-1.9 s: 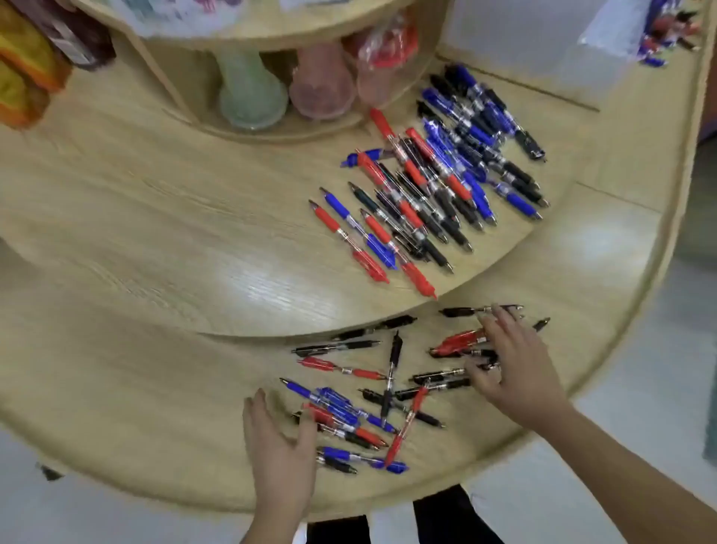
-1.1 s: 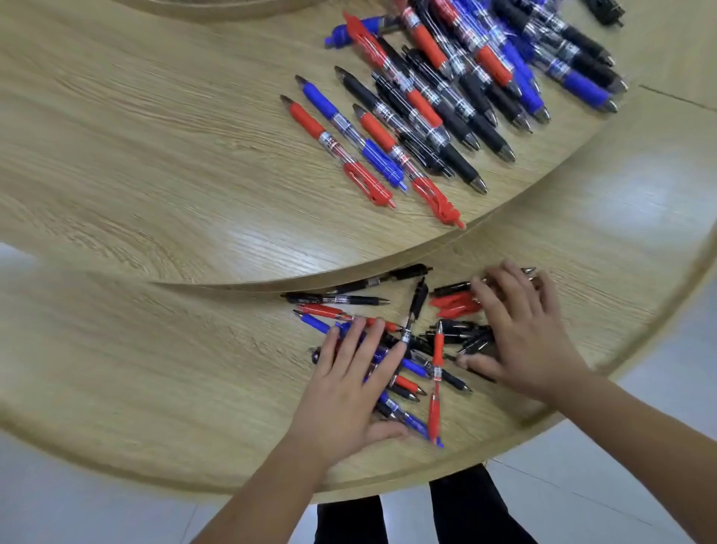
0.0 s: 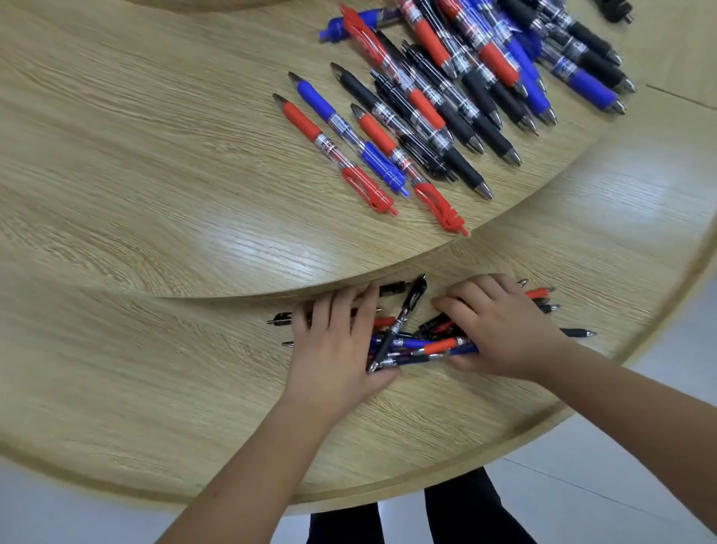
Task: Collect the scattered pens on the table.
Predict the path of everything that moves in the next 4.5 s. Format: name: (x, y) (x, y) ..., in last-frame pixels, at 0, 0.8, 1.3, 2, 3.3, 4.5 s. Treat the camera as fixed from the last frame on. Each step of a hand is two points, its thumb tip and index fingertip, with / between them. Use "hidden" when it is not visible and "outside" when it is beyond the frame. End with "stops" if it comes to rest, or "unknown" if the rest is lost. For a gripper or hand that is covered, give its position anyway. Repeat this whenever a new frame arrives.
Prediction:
bunch of mixed pens: (353, 337) (360, 351) (361, 358) (352, 388) (284, 337) outside
bunch of mixed pens: (487, 320) (490, 292) (543, 313) (567, 397) (522, 372) outside
left hand: (397, 374)/(361, 290) (378, 375)/(352, 333) (381, 382)/(356, 353) (374, 403)/(366, 383) (307, 327)/(281, 313) outside
right hand: (448, 356)/(443, 304) (471, 288)/(460, 283) (537, 324)/(531, 290) (580, 423)/(542, 394) (514, 400)/(487, 367) outside

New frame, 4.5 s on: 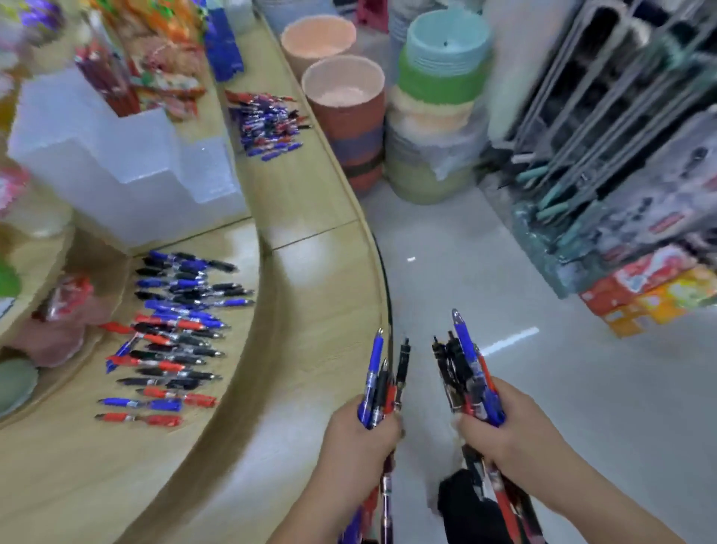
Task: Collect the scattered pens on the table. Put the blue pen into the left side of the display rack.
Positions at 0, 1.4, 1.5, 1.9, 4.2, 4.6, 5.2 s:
bunch of mixed pens: (375, 432) (347, 60) (333, 65) (298, 161) (280, 185) stops
bunch of mixed pens: (479, 426) (375, 77) (358, 80) (302, 152) (279, 172) stops
blue pen: hidden hidden hidden hidden (95, 127) (106, 172) (100, 195)
left hand: (396, 421)/(385, 431) (339, 68)/(345, 74) (324, 74)/(329, 82) (284, 171)/(290, 176) (100, 105)/(88, 113) (94, 111)/(77, 100) (111, 123)/(101, 116)
right hand: (454, 420)/(467, 421) (360, 64)/(372, 60) (344, 71)/(355, 63) (291, 151)/(292, 149) (112, 92)/(104, 81) (115, 131)/(107, 124) (119, 147)/(120, 156)

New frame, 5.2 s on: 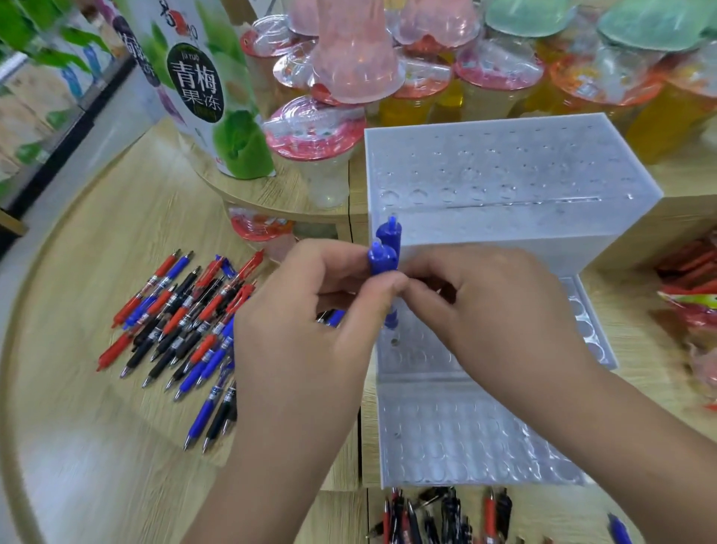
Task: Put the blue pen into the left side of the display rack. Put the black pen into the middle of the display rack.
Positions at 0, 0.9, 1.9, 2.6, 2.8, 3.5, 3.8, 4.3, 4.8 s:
black pen: hidden hidden hidden (335, 517) (345, 411) (392, 394) stops
black pen: hidden hidden hidden outside outside (539, 485) (496, 426) (428, 416) (409, 413)
left hand: (401, 269)/(391, 252) (404, 282)/(395, 277) outside outside/(359, 523) (373, 436)/(380, 427) (397, 417)/(395, 403) (406, 414)/(397, 396) (386, 408)/(384, 396) (395, 429)/(398, 415)
right hand: (395, 277)/(391, 276) (455, 303)/(451, 312) (402, 531)/(413, 527) outside outside (464, 473)/(456, 436) (438, 430)/(424, 410) (398, 439)/(406, 424) (392, 440)/(407, 427)

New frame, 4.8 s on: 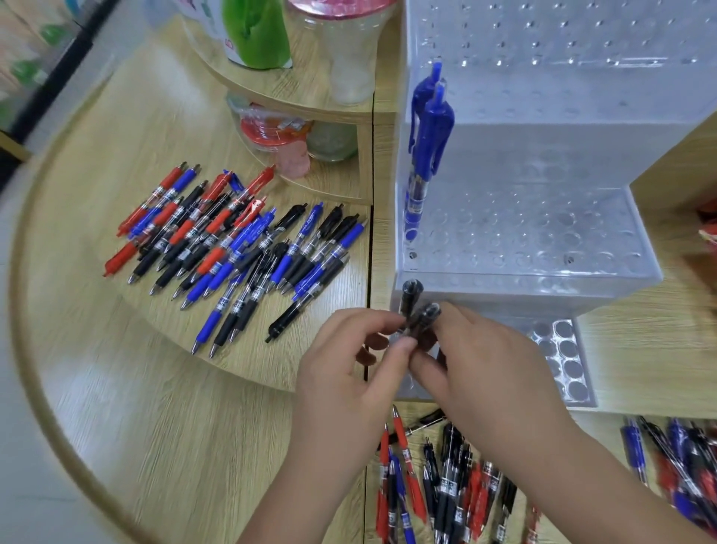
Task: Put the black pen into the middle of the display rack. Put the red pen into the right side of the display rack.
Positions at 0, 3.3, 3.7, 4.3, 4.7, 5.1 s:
red pen: hidden (610, 185) (597, 184) (574, 169) stops
red pen: hidden hidden (592, 152) outside (663, 179) (639, 188)
right hand: (402, 346)/(417, 338) (684, 149)/(674, 169) (667, 151)/(653, 180) outside (653, 190)/(651, 186) (639, 203)/(665, 200)

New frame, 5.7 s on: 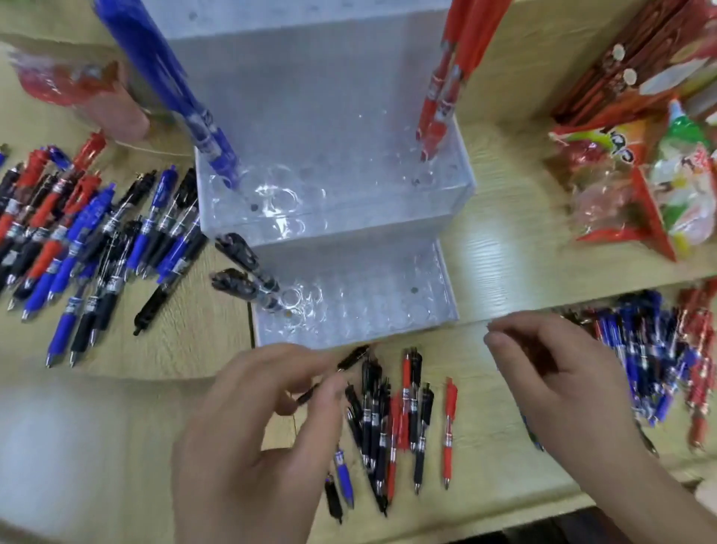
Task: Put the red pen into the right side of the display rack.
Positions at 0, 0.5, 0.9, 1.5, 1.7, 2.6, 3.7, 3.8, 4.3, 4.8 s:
red pen: (449, 432) (449, 432) (458, 421) (581, 373) (630, 377) outside (473, 97) stops
red pen: (404, 402) (404, 402) (443, 372) hidden hidden hidden outside outside outside (500, 85)
left hand: (351, 389)/(359, 375) (414, 374)/(405, 377) (424, 379)/(414, 382) (476, 358)/(521, 328) (469, 268)/(511, 255) (386, 129)/(384, 101) (452, 103)/(492, 53) (473, 100)/(503, 55) (397, 166)/(373, 135) (383, 217)/(369, 169)
right hand: (481, 343)/(486, 340) (439, 410)/(458, 416) (444, 405)/(449, 407) (544, 375)/(548, 373) (559, 334)/(538, 342) outside (490, 61)/(533, 62) (575, 3)/(577, 9) (524, 77)/(538, 70) (463, 135)/(481, 158)

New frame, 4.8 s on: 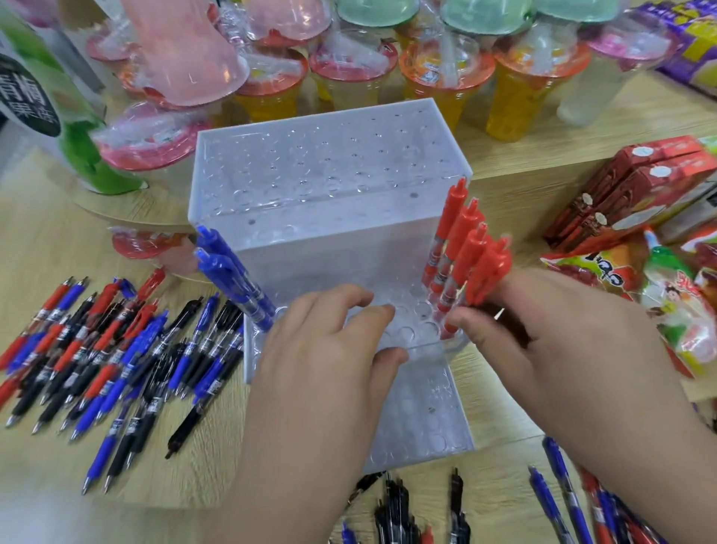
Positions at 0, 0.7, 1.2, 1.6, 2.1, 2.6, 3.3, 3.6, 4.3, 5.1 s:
black pen: hidden hidden (402, 510) (393, 509) outside (241, 481) (298, 472) (307, 467) (311, 447) (311, 447)
black pen: (456, 502) (456, 502) (456, 502) (442, 511) (439, 518) (306, 443) (297, 437) (305, 435) (307, 426) (307, 426)
left hand: (395, 359)/(381, 317) outside/(398, 541) (410, 529)/(392, 524) (395, 508)/(391, 510) outside (256, 516)/(243, 498) (289, 487)/(289, 475) (293, 485)/(292, 474) outside/(285, 543) outside
right hand: (455, 310)/(473, 319) (470, 499)/(476, 512) (436, 511)/(457, 514) (438, 498)/(441, 487) (423, 534)/(436, 532) (282, 476)/(291, 449) (282, 447)/(290, 440) (301, 444)/(301, 443) (373, 543)/(363, 540) (359, 532)/(378, 536)

